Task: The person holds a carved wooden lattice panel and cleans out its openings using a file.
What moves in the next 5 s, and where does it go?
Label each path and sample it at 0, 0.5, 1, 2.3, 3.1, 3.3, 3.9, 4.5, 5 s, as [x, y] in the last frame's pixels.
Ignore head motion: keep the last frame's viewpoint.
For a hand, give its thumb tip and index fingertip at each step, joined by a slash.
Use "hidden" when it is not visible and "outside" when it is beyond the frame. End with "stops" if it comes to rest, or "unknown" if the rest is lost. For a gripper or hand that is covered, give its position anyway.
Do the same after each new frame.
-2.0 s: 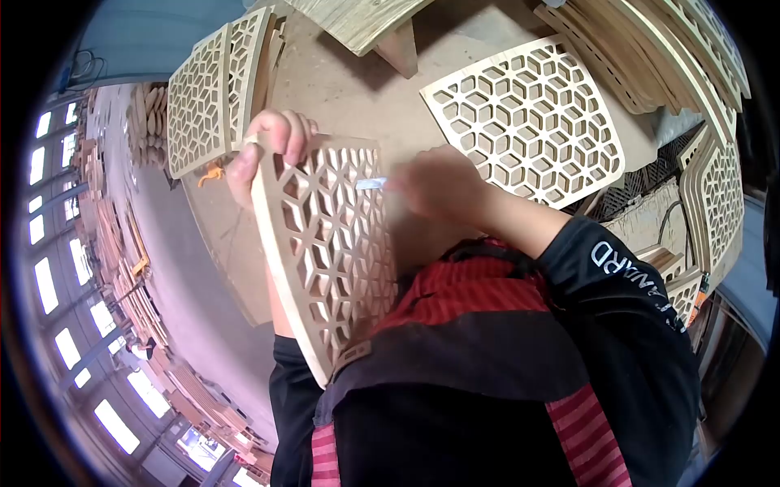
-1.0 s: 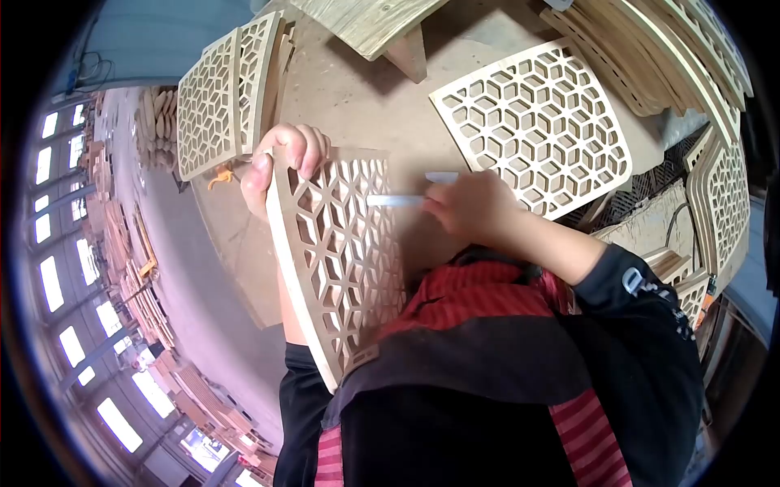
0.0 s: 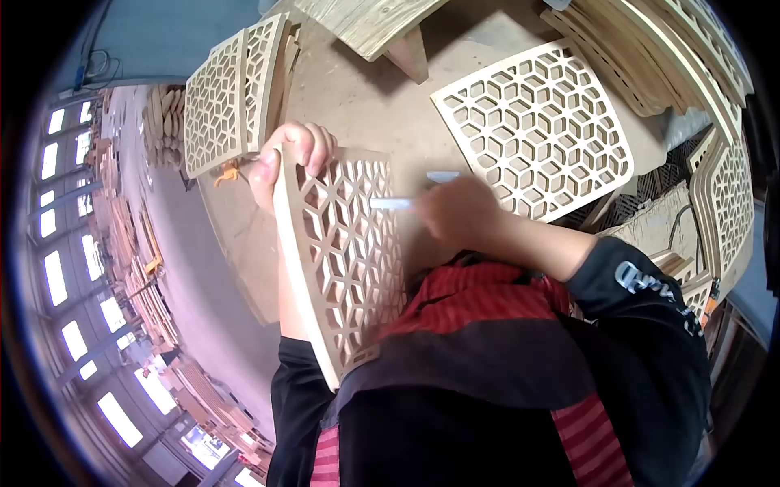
carved wooden lattice panel: [344, 256] [346, 261] [340, 265] [328, 272] [337, 277] [337, 282] [332, 279] stops
flat metal hand file: [402, 203] [388, 208] [393, 205] [400, 215] [396, 235] [376, 233] [403, 231] [415, 224] [383, 229]
left hand: [265, 156]/[305, 161] [266, 162]/[305, 168] [253, 173]/[293, 177] [235, 191]/[272, 195] [261, 199]/[303, 203] [257, 201]/[298, 205] [256, 208]/[297, 210] [239, 208]/[280, 212] [241, 214]/[283, 217]
right hand: [417, 215]/[432, 215] [394, 218]/[414, 216] [408, 212]/[429, 211] [426, 223]/[442, 223] [422, 253]/[437, 246] [385, 252]/[405, 241] [412, 239]/[438, 240] [445, 227]/[463, 226] [396, 235]/[410, 237]

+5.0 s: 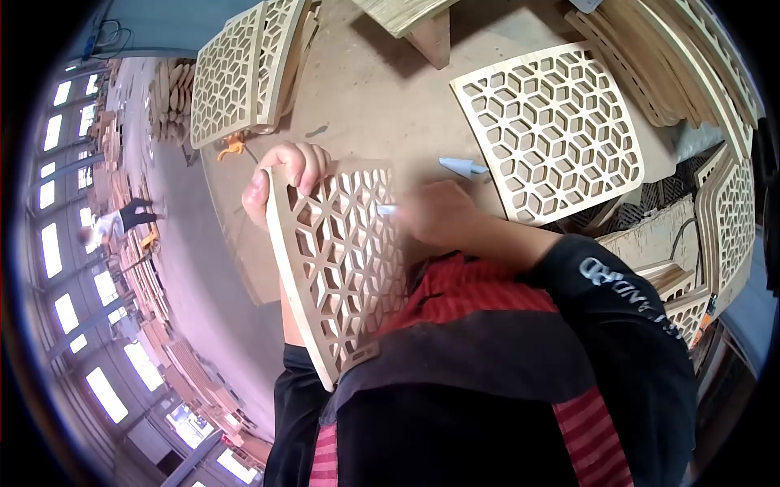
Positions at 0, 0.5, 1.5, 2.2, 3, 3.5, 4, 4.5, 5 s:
flat metal hand file: [392, 211] [406, 213] [403, 208] [412, 216] [407, 215] [413, 208] [414, 210] [403, 207] [439, 209]
left hand: [250, 178]/[294, 185] [246, 176]/[289, 183] [251, 171]/[295, 178] [254, 176]/[298, 183] [245, 181]/[288, 189] [251, 177]/[293, 183] [255, 170]/[300, 179] [257, 170]/[305, 181] [239, 186]/[277, 197]
right hand: [405, 218]/[418, 221] [429, 224]/[445, 228] [413, 218]/[431, 219] [435, 221]/[449, 223] [421, 222]/[436, 223] [431, 214]/[452, 218] [439, 221]/[453, 224] [414, 216]/[433, 215] [466, 212]/[486, 212]

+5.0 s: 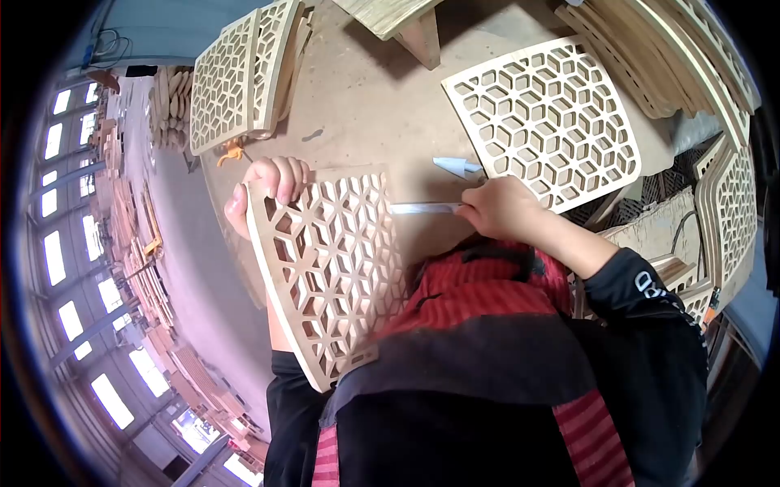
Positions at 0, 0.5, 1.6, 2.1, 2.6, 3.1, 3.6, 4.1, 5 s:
carved wooden lattice panel: [328, 264] [337, 263] [323, 260] [318, 254] [320, 248] [303, 263] [261, 226] [254, 230] [249, 237]
flat metal hand file: [433, 208] [393, 202] [406, 205] [399, 200] [394, 195] [361, 204] [333, 206] [336, 210] [344, 216]
left hand: [233, 189]/[269, 198] [255, 178]/[296, 188] [244, 181]/[285, 189] [244, 179]/[288, 187] [244, 170]/[284, 175] [236, 234]/[226, 206] [228, 230]/[212, 198] [242, 225]/[213, 204] [239, 230]/[213, 215]
right hand: [459, 210]/[480, 210] [403, 207]/[421, 207] [424, 210]/[447, 211] [414, 203]/[430, 200] [416, 196]/[430, 194] [377, 208]/[386, 210] [357, 214]/[337, 201] [345, 216]/[331, 205] [370, 231]/[358, 219]

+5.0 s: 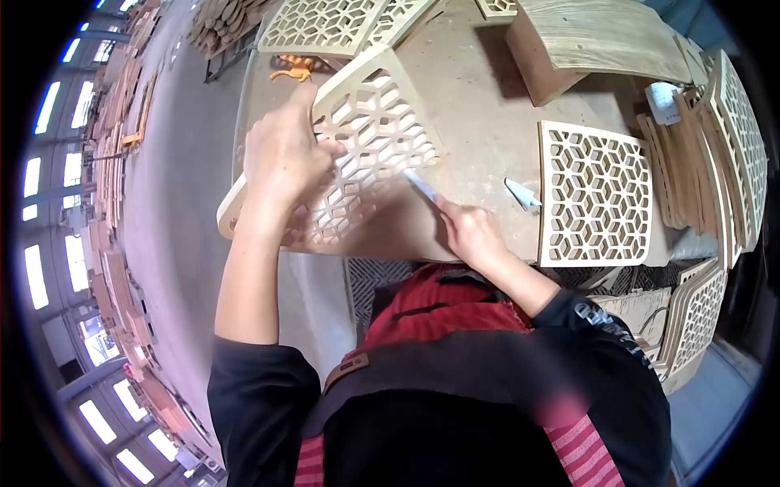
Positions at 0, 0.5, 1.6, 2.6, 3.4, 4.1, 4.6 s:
carved wooden lattice panel: [344, 156] [343, 157] [343, 156] [348, 157] [337, 148] [354, 146] [360, 151]
flat metal hand file: [425, 189] [434, 186] [427, 191] [467, 198] [413, 154] [470, 192] [422, 162]
left hand: [335, 143]/[315, 107] [337, 145]/[314, 115] [336, 140]/[315, 110] [334, 141]/[313, 103] [323, 131]/[294, 106] [339, 133]/[311, 106] [346, 138]/[314, 116]
right hand: [446, 214]/[438, 198] [457, 208]/[449, 194] [456, 227]/[445, 202] [498, 237]/[491, 217] [431, 166]/[424, 160] [494, 215]/[488, 205] [437, 180]/[428, 168]

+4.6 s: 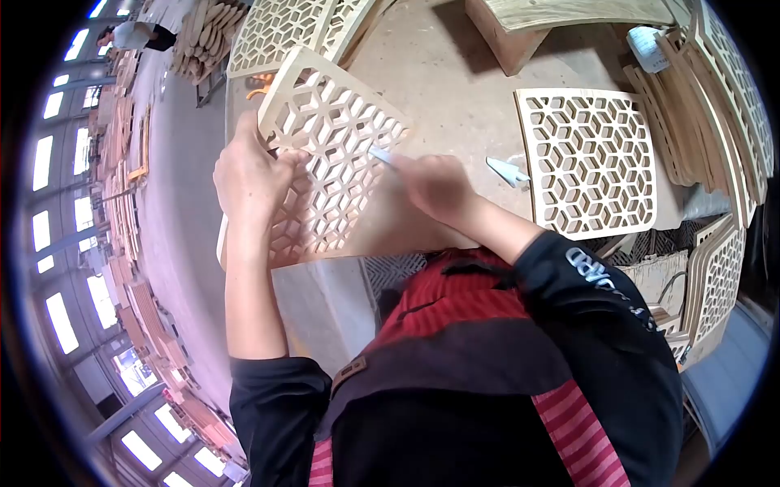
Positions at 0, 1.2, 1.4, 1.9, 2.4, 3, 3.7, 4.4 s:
carved wooden lattice panel: [314, 162] [319, 158] [317, 157] [319, 155] [317, 152] [315, 148] stops
flat metal hand file: [388, 157] [439, 147] [434, 141] [429, 143] [405, 129] [419, 131] stops
left hand: [299, 153]/[264, 139] [292, 148]/[265, 124] [292, 148]/[265, 124] [303, 153]/[269, 140] [297, 148]/[262, 131] [295, 144]/[259, 129] stops
right hand: [406, 172]/[395, 162] [471, 162]/[463, 153] [465, 155]/[459, 149] [456, 161]/[446, 155] [422, 142]/[418, 136] [443, 147]/[439, 148] [443, 148]/[438, 144] [437, 142]/[432, 139]

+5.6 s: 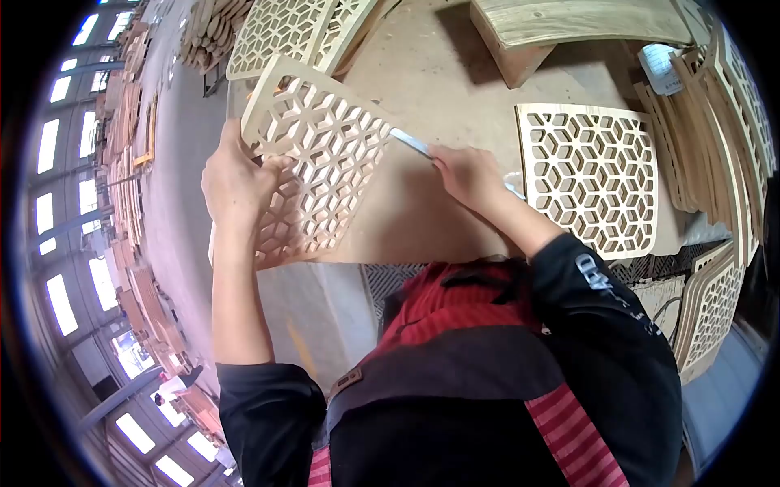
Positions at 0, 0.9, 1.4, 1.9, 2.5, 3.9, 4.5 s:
carved wooden lattice panel: [302, 162] [300, 151] [293, 152] [287, 160] [295, 148] [266, 204] [314, 208]
flat metal hand file: [416, 144] [426, 162] [385, 155] [373, 151] [372, 142] [386, 206] [434, 213]
left hand: [281, 160]/[249, 142] [271, 146]/[241, 130] [268, 140]/[238, 122] [266, 149]/[239, 132] [282, 142]/[251, 125] [273, 265]/[248, 252] [315, 271]/[285, 239]
right hand: [440, 159]/[435, 156] [454, 182]/[450, 177] [412, 175]/[403, 168] [388, 163]/[380, 154] [387, 154]/[378, 146] [391, 215]/[393, 204] [439, 224]/[440, 212]

